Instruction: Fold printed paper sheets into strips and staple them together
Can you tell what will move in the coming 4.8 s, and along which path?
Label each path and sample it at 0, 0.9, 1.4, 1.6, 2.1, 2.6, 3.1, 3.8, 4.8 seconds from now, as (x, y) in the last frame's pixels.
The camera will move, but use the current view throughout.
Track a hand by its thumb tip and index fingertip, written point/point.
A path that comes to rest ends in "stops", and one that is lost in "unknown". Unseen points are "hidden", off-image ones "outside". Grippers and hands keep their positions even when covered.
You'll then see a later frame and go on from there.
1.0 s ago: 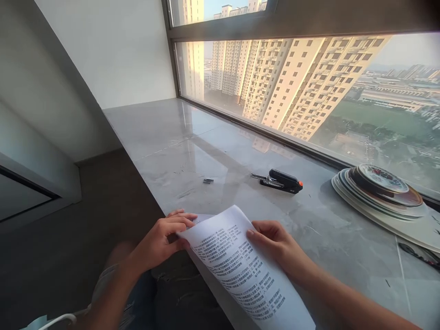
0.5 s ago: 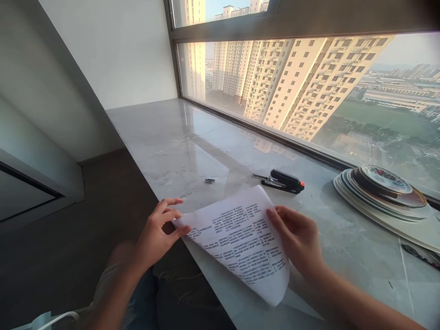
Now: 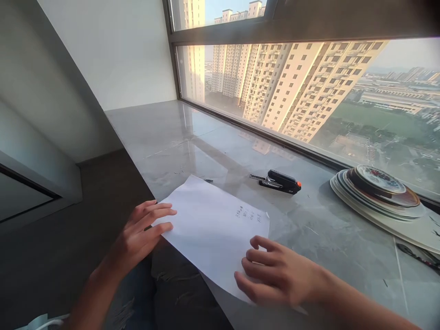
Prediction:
printed white paper sheet: (214, 234) (223, 222) (232, 245) (230, 243) (229, 239) (227, 237) (226, 231) (265, 280) (285, 276)
left hand: (164, 226)/(172, 231) (184, 248)/(195, 230) (201, 252)/(203, 251) (204, 241)/(203, 248) (205, 241)/(201, 237) (187, 217)/(188, 217) (196, 200)/(194, 206) (238, 216)/(230, 213) (253, 218)/(244, 215)
right hand: (252, 287)/(246, 288) (250, 270)/(239, 266) unknown

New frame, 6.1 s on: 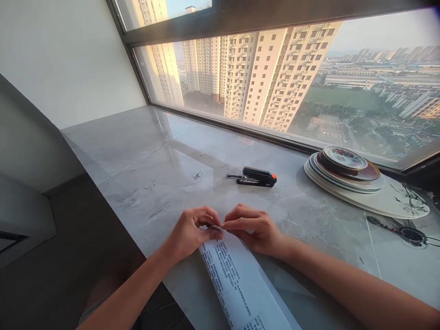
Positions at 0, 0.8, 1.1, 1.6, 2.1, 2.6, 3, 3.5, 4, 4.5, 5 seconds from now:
printed white paper sheet: (244, 286) (258, 290) (255, 290) (260, 293) (256, 292) (242, 290) (243, 293) (244, 294) stops
left hand: (226, 236)/(219, 227) (219, 227)/(223, 234) (224, 228)/(224, 229) (217, 225)/(211, 234) (226, 230)/(219, 228) (227, 229)/(220, 226) (227, 231)/(222, 227) (230, 235)/(214, 227) (229, 234)/(216, 226) stops
right hand: (232, 232)/(220, 230) (233, 223)/(226, 230) (237, 222)/(227, 227) (226, 231)/(223, 232) (231, 226)/(228, 229) (227, 225)/(229, 220) (227, 227)/(225, 226) (230, 229)/(224, 228) (227, 231)/(228, 222) stops

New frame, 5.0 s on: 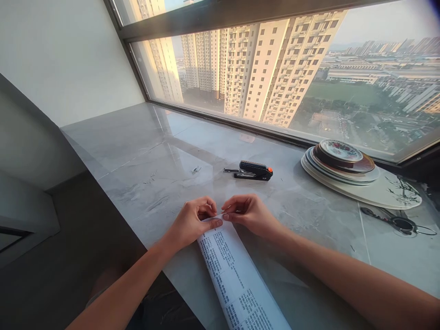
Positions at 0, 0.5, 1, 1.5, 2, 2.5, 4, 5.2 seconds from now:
printed white paper sheet: (239, 280) (269, 281) (233, 248) (232, 246) (227, 246) (224, 247) (225, 234) (225, 234)
black stapler with orange button: (253, 171) (253, 171) (253, 171) (253, 171) (253, 171) (253, 171) (245, 172) (241, 173)
left hand: (225, 222)/(215, 215) (219, 212)/(215, 208) (190, 213)/(187, 199) (208, 222)/(218, 212) (213, 234)/(219, 215) (216, 233)/(222, 217) (201, 161)/(204, 158) (222, 163)/(222, 161)
right hand: (223, 218)/(223, 211) (227, 205)/(226, 194) (227, 222)/(224, 218) (232, 220)/(229, 220) (242, 225)/(237, 234) (275, 250)/(265, 253) (239, 173)/(240, 164) (238, 173)/(237, 165)

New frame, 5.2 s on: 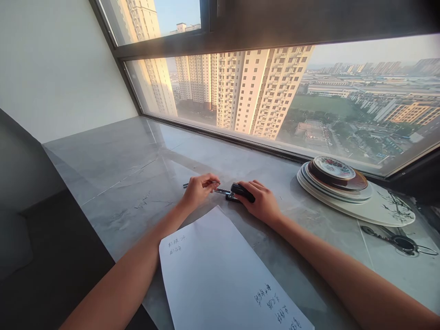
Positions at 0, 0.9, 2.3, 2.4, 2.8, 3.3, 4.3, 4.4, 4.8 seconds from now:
printed white paper sheet: (223, 280) (223, 280) (223, 280) (223, 280) (250, 304) (227, 323) (209, 270) (210, 270) (211, 262)
left hand: (221, 184)/(220, 181) (223, 194)/(226, 186) (222, 195)/(224, 192) (210, 193)/(214, 197) (189, 321)/(214, 275) (133, 310)/(162, 313) (175, 244)/(164, 247) (176, 239)/(167, 245) (176, 232)/(173, 240)
right hand: (237, 194)/(235, 185) (237, 195)/(234, 187) (235, 198)/(233, 188) (237, 194)/(235, 184) (238, 193)/(237, 183) (241, 195)/(239, 184) (263, 236)/(257, 236) (264, 230)/(256, 227) (246, 246)/(239, 239)

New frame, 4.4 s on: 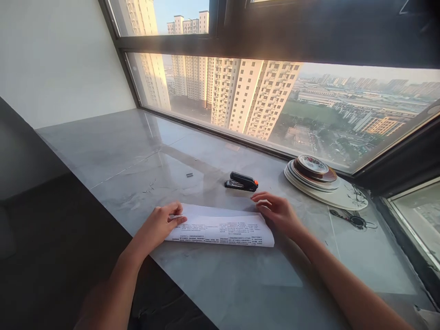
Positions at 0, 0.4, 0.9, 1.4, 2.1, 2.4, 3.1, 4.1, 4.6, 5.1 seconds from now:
printed white paper sheet: (220, 226) (219, 223) (222, 218) (224, 216) (228, 210) (228, 212) (229, 215) (229, 216) (225, 221) (221, 227)
left hand: (186, 215)/(177, 220) (185, 210)/(182, 216) (192, 202)/(198, 200) (219, 219)/(224, 206) (222, 200)/(224, 201) (222, 205)/(225, 202) (221, 206)/(225, 206) (222, 207)/(227, 207) (222, 208)/(227, 208) (221, 212)/(227, 212)
right hand: (257, 208)/(251, 206) (242, 222)/(237, 217) (244, 217)/(237, 218) (244, 216)/(239, 210) (246, 206)/(245, 206) (246, 207)/(246, 207) (247, 211)/(246, 210) (246, 211)/(243, 210) (248, 190)/(247, 188) (239, 192)/(234, 189)

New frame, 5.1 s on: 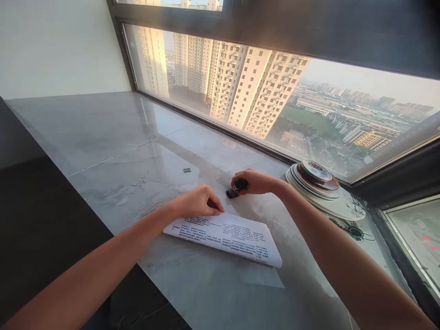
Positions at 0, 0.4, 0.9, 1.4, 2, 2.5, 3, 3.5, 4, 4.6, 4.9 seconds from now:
printed white paper sheet: (223, 237) (227, 241) (229, 233) (233, 234) (234, 233) (234, 233) (233, 234) (236, 233) (236, 229) stops
black stapler with orange button: (238, 188) (241, 201) (241, 202) (240, 203) (239, 204) (238, 205) (236, 209) (246, 195) (241, 188) (241, 181) (237, 174)
left hand: (220, 215)/(227, 215) (223, 217)/(224, 214) (225, 210)/(223, 201) (228, 209)/(227, 203) (230, 209)/(226, 207) (230, 210)/(226, 207) (232, 211)/(232, 202) (232, 211)/(233, 208) (234, 204)/(235, 202) (208, 164)/(207, 164) (212, 164)/(213, 162)
right hand: (240, 194)/(234, 190) (239, 200)/(231, 200) (226, 181)/(229, 195) (230, 181)/(232, 189) (230, 183)/(232, 188) (231, 186)/(230, 189) (228, 188)/(227, 191) (241, 169)/(246, 180) (246, 164)/(247, 177) (249, 174)/(245, 173) (238, 175)/(238, 169)

